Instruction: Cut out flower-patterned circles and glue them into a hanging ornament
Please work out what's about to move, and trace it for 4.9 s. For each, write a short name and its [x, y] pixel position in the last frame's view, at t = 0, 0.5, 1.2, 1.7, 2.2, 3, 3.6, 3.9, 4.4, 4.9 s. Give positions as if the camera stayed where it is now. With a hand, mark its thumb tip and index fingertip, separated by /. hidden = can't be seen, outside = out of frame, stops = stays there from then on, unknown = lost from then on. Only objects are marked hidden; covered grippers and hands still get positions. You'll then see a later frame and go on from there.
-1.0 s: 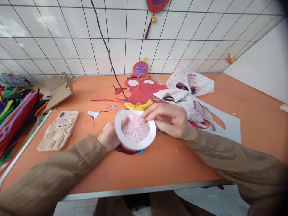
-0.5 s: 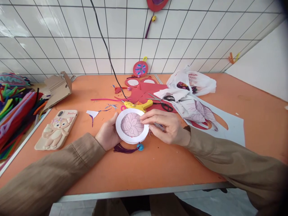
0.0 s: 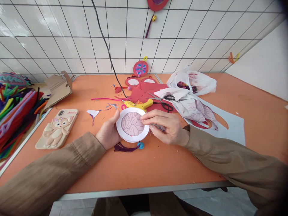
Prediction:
white-rimmed flower-patterned circle ornament: [133, 125] [132, 126] [135, 125] [137, 119] [140, 121] [137, 112] [118, 100] [119, 102] [117, 101] [121, 103]
left hand: [120, 108]/[135, 114] [128, 114]/[134, 116] [132, 117]/[134, 119] [139, 123]/[137, 122] [139, 124]/[137, 126] [137, 122]/[133, 118] [119, 107]/[117, 104] [117, 105]/[115, 103] [113, 105]/[105, 93] [122, 114]/[127, 110]
right hand: [150, 124]/[144, 127] [149, 127]/[143, 130] [142, 118]/[145, 120] [146, 115]/[150, 117] [145, 114]/[152, 121] [154, 107]/[153, 117] [143, 124]/[140, 126] [140, 129]/[139, 133] [141, 129]/[142, 135] [140, 136]/[140, 141]

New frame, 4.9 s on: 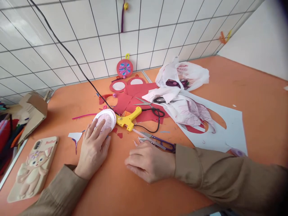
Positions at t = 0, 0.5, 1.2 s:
white-rimmed flower-patterned circle ornament: [104, 122] [100, 130] [102, 135]
left hand: [107, 136]/[112, 129] [108, 144]/[111, 135] [106, 140]/[107, 136]

